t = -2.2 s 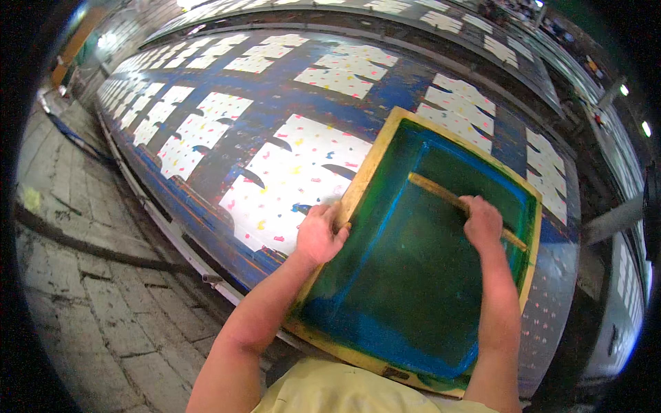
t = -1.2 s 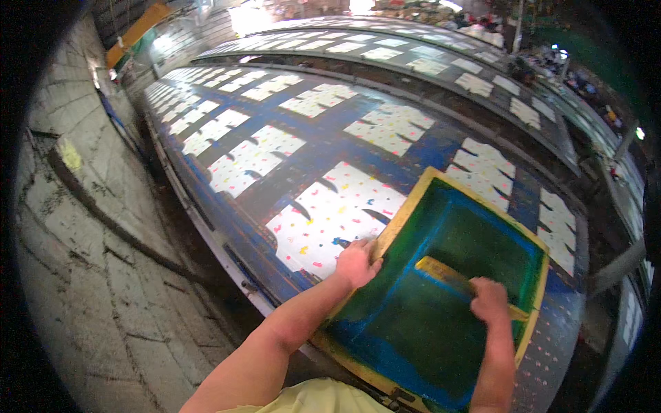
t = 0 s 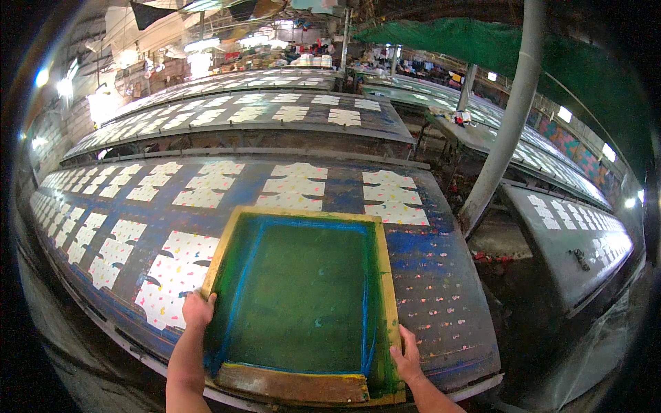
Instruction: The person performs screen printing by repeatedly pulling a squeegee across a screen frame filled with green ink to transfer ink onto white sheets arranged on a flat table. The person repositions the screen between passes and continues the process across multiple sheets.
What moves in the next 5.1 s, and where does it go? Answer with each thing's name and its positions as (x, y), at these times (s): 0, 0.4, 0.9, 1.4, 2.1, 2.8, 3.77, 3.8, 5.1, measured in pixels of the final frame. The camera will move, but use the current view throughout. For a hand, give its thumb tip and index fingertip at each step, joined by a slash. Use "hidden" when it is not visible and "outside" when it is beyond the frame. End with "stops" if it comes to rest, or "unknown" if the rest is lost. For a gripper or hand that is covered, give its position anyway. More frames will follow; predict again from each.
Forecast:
wooden screen printing frame with green mesh: (302, 299) (303, 298) (329, 293) (428, 306) (478, 300) (530, 285) (557, 269) (558, 269) (572, 276)
wooden squeegee: (293, 385) (293, 387) (318, 387) (432, 403) (477, 389) (526, 361) (569, 337) (570, 335) (588, 316)
left hand: (214, 296)/(199, 298) (212, 300)/(199, 300) (212, 291)/(198, 294) (259, 321)/(252, 311) (361, 304)/(349, 295) (481, 276)/(469, 269) (491, 270)/(475, 265) (492, 269)/(476, 265) (553, 321)/(546, 320)
right hand: (391, 346)/(401, 325) (413, 341)/(409, 330) (448, 335)/(441, 315) (520, 333)/(508, 318) (546, 324)/(536, 312) (568, 313)/(561, 304) (603, 288)/(596, 281) (603, 286)/(596, 280) (599, 272)/(593, 269)

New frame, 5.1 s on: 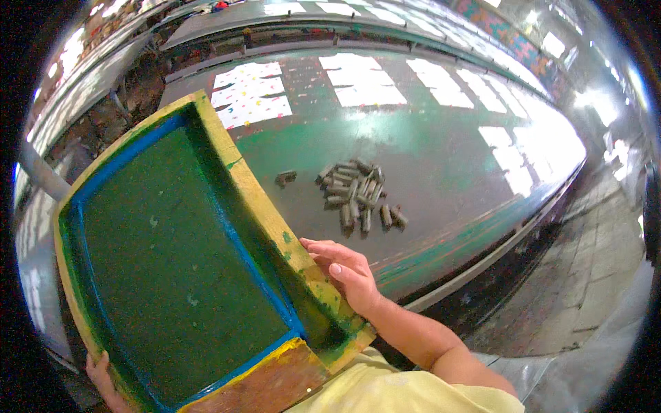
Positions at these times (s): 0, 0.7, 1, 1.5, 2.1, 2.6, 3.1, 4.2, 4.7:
wooden screen printing frame with green mesh: (186, 268) (271, 244) (249, 241) (290, 236) (422, 182) (425, 166) (472, 152) (506, 162) (502, 165)
wooden squeegee: (258, 384) (329, 362) (261, 404) (344, 351) (455, 279) (455, 258) (492, 219) (529, 208) (528, 210)
left hand: (104, 354)/(98, 346) (158, 325)/(149, 317) (158, 322)/(148, 314) (180, 304)/(170, 296) (268, 231)/(254, 222) (271, 209)/(258, 199) (388, 164)/(376, 157) (476, 178)/(469, 173) (467, 185)/(457, 182)
right hand: (330, 267)/(307, 247) (460, 206)/(453, 182) (508, 221)/(508, 212) (508, 178)/(512, 165) (501, 208)/(485, 201) (506, 192)/(494, 183) (519, 171)/(513, 169) (538, 176)/(532, 174) (536, 184)/(535, 176)

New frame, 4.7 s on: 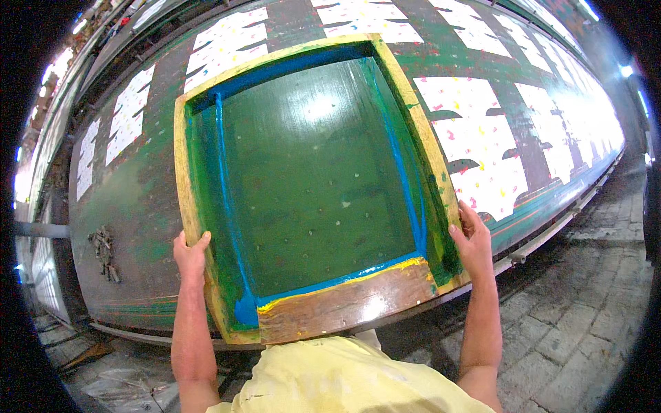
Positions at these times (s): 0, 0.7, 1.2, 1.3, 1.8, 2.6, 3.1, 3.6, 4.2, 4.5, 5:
wooden screen printing frame with green mesh: (315, 186) (312, 189) (300, 195) (299, 196) (302, 194) (288, 175) (295, 183) (307, 196) (313, 177) (315, 184) (312, 183)
wooden squeegee: (346, 301) (338, 297) (344, 305) (345, 306) (323, 243) (286, 66) (295, 103) (333, 243) (339, 301) (337, 292) (341, 302)
left hand: (207, 235)/(197, 229) (207, 236)/(187, 208) (215, 227)/(192, 203) (216, 227)/(194, 204) (210, 226)/(190, 210) (205, 240)/(189, 225) (203, 235)/(188, 221) (207, 222)/(192, 212) (202, 215)/(189, 218) (198, 217)/(188, 227) (205, 225)/(191, 231)
right hand: (450, 227)/(460, 201) (352, 314)/(331, 300) (362, 312)/(339, 300) (362, 314)/(337, 302) (338, 250)/(312, 237) (292, 64)/(278, 62) (298, 105)/(291, 100) (339, 248)/(324, 240) (342, 328)/(337, 303) (434, 254)/(438, 234) (437, 206)/(447, 171)

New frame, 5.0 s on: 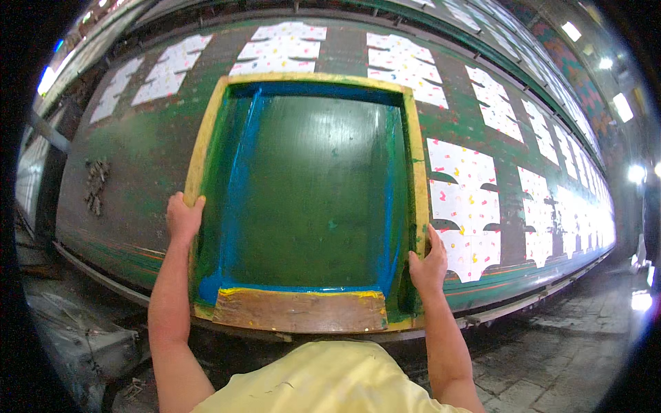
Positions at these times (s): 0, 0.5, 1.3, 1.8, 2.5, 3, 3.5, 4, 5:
wooden screen printing frame with green mesh: (310, 198) (335, 197) (453, 208) (464, 211) (443, 214) (454, 211) (453, 206) (451, 206) (457, 208)
wooden squeegee: (299, 311) (314, 313) (455, 303) (467, 302) (475, 299) (473, 292) (467, 262) (459, 144) (469, 219)
left hand: (202, 199)/(186, 199) (198, 196)/(190, 196) (344, 209)/(332, 209) (363, 212)/(351, 212) (362, 225)/(351, 199) (377, 223)/(359, 194) (378, 225)/(363, 198) (381, 228)/(376, 210) (385, 218)/(377, 202)
right hand: (411, 254)/(430, 226) (430, 247)/(445, 218) (510, 250)/(518, 229) (515, 252)/(522, 232) (485, 312)/(480, 300) (482, 299)/(471, 287) (474, 270)/(467, 258) (465, 144)/(453, 134) (478, 222)/(466, 214)

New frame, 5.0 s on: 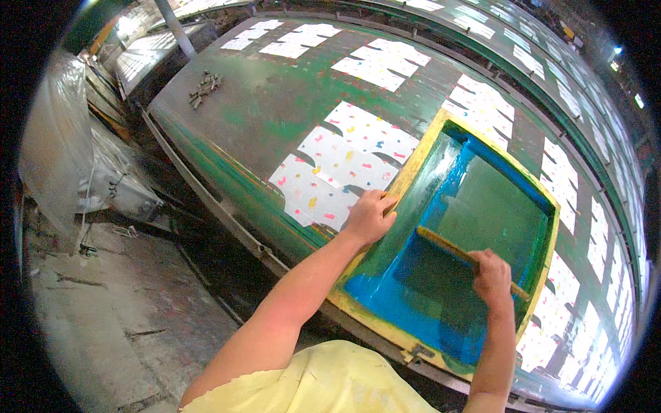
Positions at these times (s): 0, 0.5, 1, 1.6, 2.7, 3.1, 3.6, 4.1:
wooden screen printing frame with green mesh: (465, 243) (467, 249) (464, 243) (471, 249) (537, 305) (543, 315) (544, 317) (528, 314)
wooden squeegee: (473, 263) (430, 330) (413, 318) (411, 335) (498, 378) (509, 386) (512, 386) (519, 385)
left hand: (394, 214)/(394, 198) (396, 209)/(391, 195) (391, 200)/(372, 194) (383, 209)/(367, 199) (473, 268)/(468, 261) (491, 289)/(487, 284) (494, 293)/(489, 288) (485, 299)/(489, 272)
right hand: (481, 271)/(472, 256) (423, 342)/(430, 324) (473, 352)/(484, 339) (507, 329)/(526, 315) (552, 357)/(566, 345) (554, 364)/(566, 352) (554, 365)/(566, 353) (518, 398)/(522, 385)

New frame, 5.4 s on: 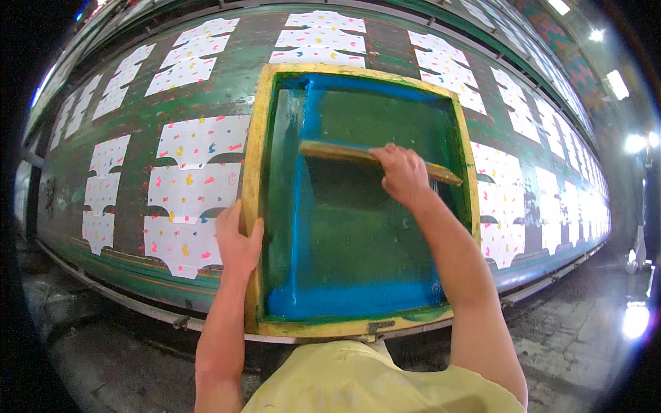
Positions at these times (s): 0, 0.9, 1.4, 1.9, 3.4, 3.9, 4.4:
wooden screen printing frame with green mesh: (362, 201) (361, 188) (365, 206) (372, 202) (390, 196) (460, 198) (490, 202)
wooden squeegee: (380, 161) (381, 100) (384, 224) (376, 299) (377, 313) (459, 296) (495, 287)
left hand: (257, 223)/(238, 202) (253, 226)/(237, 206) (258, 211)/(244, 193) (259, 202)/(245, 190) (245, 207)/(233, 209) (337, 203)/(326, 203) (412, 215)/(401, 218)
right hand: (387, 168)/(373, 153) (386, 104)/(375, 95) (387, 232)/(377, 219) (372, 316)/(368, 294) (471, 244)/(481, 221) (514, 235)/(521, 216) (530, 237)/(537, 221)

